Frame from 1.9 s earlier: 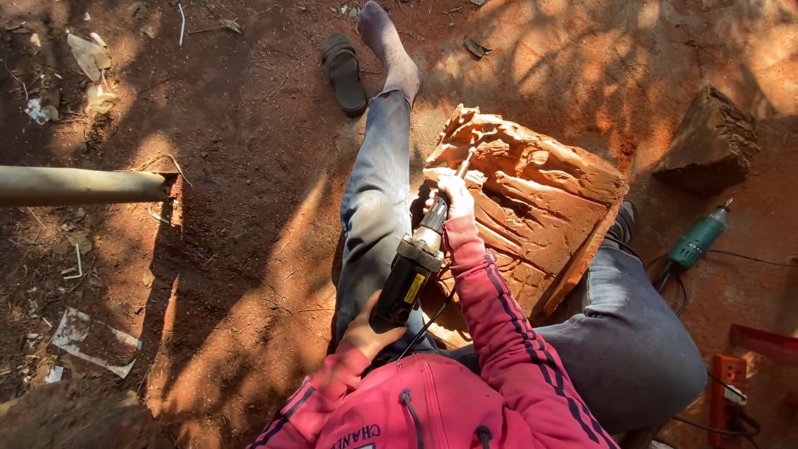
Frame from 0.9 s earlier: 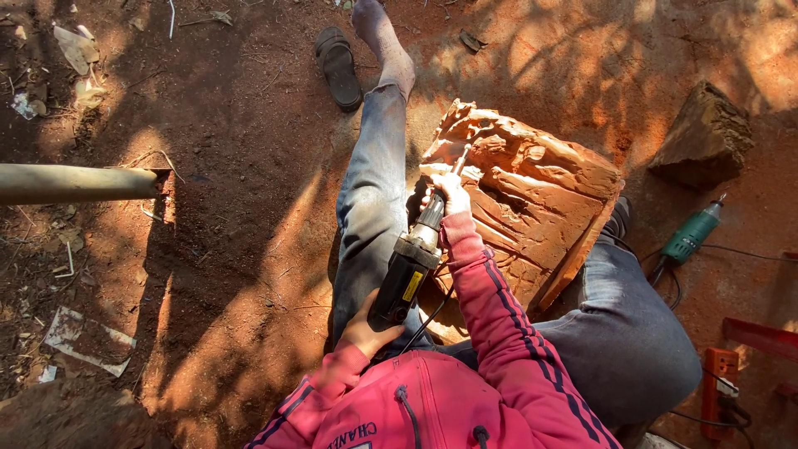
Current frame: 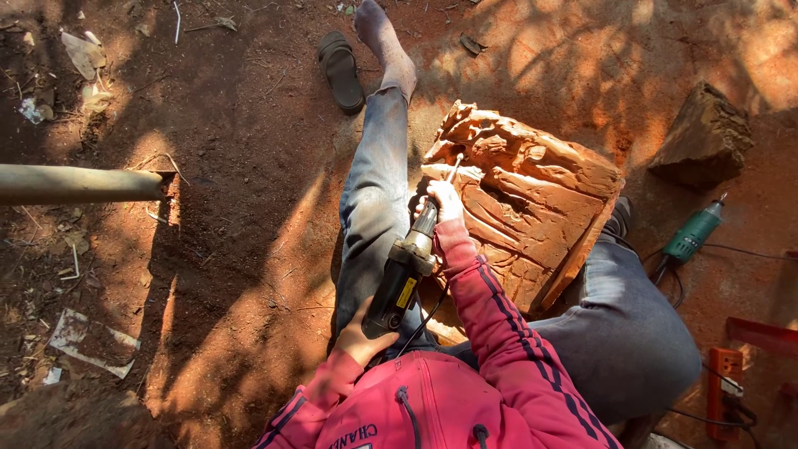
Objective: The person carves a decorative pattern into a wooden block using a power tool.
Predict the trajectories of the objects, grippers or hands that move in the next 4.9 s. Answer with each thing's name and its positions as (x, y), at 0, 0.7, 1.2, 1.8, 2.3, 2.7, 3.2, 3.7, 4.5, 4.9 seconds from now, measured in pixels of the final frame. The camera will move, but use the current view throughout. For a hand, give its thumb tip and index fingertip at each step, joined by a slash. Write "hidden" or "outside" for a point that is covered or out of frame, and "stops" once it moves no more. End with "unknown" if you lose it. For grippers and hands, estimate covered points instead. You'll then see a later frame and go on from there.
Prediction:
black corded rotary carving tool: (407, 266) (406, 257) (408, 253) (406, 248) (405, 253) (404, 239) (402, 252) (404, 247) (394, 258) (395, 255)
left hand: (395, 337)/(377, 299) (393, 329)/(374, 293) (395, 325)/(371, 288) (391, 317)/(364, 277) (394, 327)/(371, 286) (405, 306)/(372, 265) (390, 331)/(369, 290) (394, 317)/(366, 277) (383, 336)/(364, 295) (381, 333)/(358, 292)
right hand: (430, 186)/(432, 184) (424, 180)/(427, 181) (427, 177)/(429, 183) (430, 172)/(430, 171) (425, 175)/(425, 182) (426, 164)/(420, 168) (424, 174)/(425, 178) (432, 167)/(421, 173) (415, 180)/(413, 186) (419, 177)/(419, 185)

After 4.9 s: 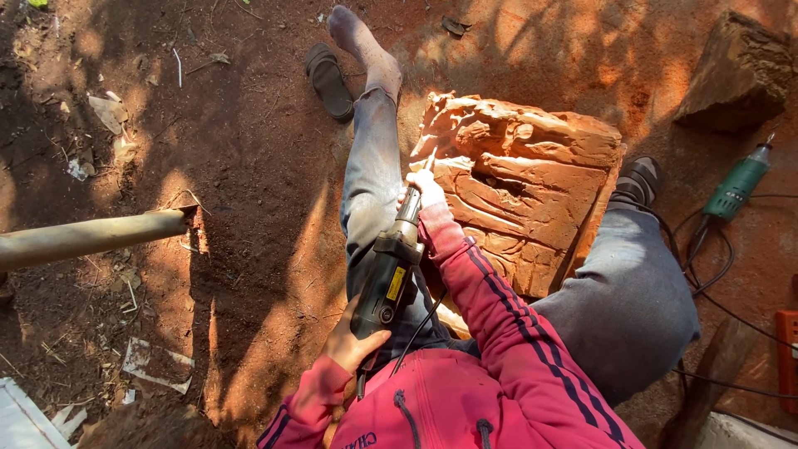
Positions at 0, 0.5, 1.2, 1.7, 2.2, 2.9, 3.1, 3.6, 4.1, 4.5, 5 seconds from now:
black corded rotary carving tool: (394, 256) (388, 248) (372, 210) (378, 222) (384, 225) (382, 203) (385, 212) (385, 211) (385, 220) (393, 225) (396, 229)
left hand: (387, 335)/(364, 297) (381, 325)/(357, 280) (366, 284)/(340, 230) (365, 298)/(332, 249) (370, 302)/(347, 252) (374, 268)/(345, 219) (385, 280)/(353, 234) (382, 285)/(352, 232) (377, 289)/(351, 245) (384, 300)/(358, 252) (388, 305)/(360, 258)
right hand: (409, 174)/(411, 181) (411, 160)/(415, 166) (418, 135)/(416, 140) (412, 144)/(411, 149) (421, 139)/(420, 147) (418, 126)/(421, 134) (418, 130)/(422, 139) (417, 130)/(423, 139) (417, 135)/(419, 137) (419, 142)/(419, 129) (419, 144)/(418, 131)

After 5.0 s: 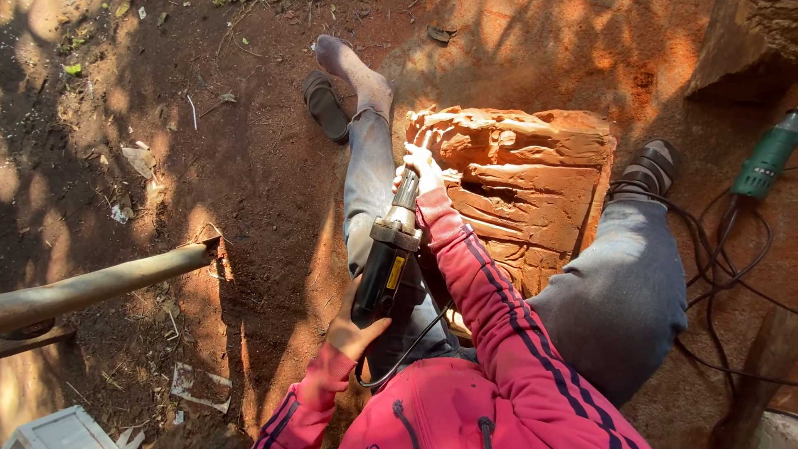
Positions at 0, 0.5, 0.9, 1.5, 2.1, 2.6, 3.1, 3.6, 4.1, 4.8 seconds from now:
right hand: (407, 158)/(406, 145) (404, 164)/(410, 148) (405, 163)/(409, 167) (405, 161)/(413, 149) (411, 160)/(420, 156) (412, 164)/(421, 147) (409, 160)/(417, 157) stops

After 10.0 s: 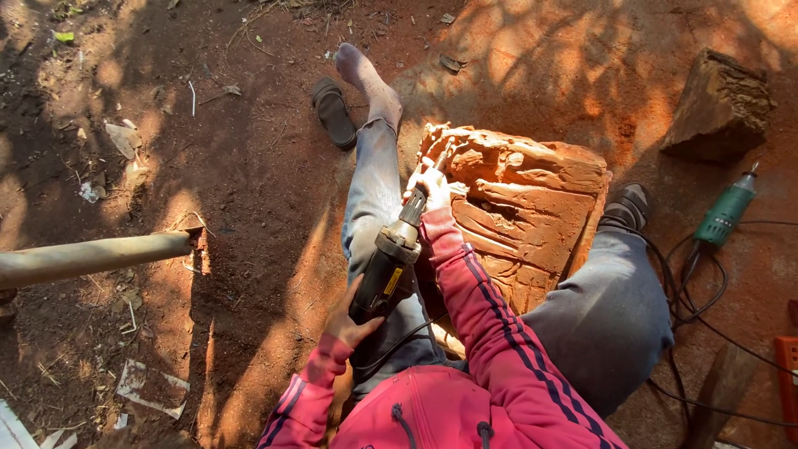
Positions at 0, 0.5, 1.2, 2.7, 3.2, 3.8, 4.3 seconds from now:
black corded rotary carving tool: (393, 254) (397, 252) (401, 253) (435, 262) (436, 264) (422, 258) (413, 250)
left hand: (387, 321)/(363, 274) (388, 318)/(365, 271) (397, 316)/(372, 267) (423, 331)/(402, 285) (424, 333)/(400, 286) (408, 333)/(383, 281) (400, 327)/(375, 275)
right hand: (416, 172)/(425, 169) (419, 171)/(428, 169) (430, 175)/(436, 162) (464, 182)/(466, 166) (467, 182)/(469, 166) (452, 173)/(452, 175) (450, 167)/(451, 159)

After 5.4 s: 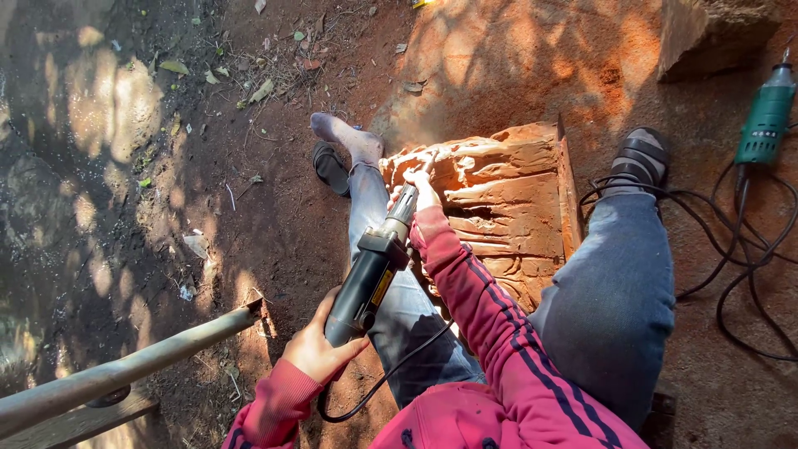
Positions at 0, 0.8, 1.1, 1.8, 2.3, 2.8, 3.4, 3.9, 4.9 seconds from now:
black corded rotary carving tool: (377, 262) (407, 287) (418, 280) (420, 286) (426, 281) (430, 274) (428, 276) (416, 287) (382, 284)
left hand: (364, 343)/(340, 290) (410, 362)/(383, 314) (419, 354)/(395, 310) (424, 358)/(398, 315) (431, 351)/(407, 312) (437, 343)/(406, 306) (438, 342)/(407, 309) (424, 356)/(400, 316) (377, 357)/(357, 314)
right hand: (408, 174)/(406, 181) (417, 200)/(421, 200) (429, 196)/(431, 185) (428, 198)/(430, 189) (426, 196)/(428, 183) (426, 190)/(428, 177) (417, 194)/(421, 178) (407, 203)/(413, 199) (395, 200)/(398, 196)

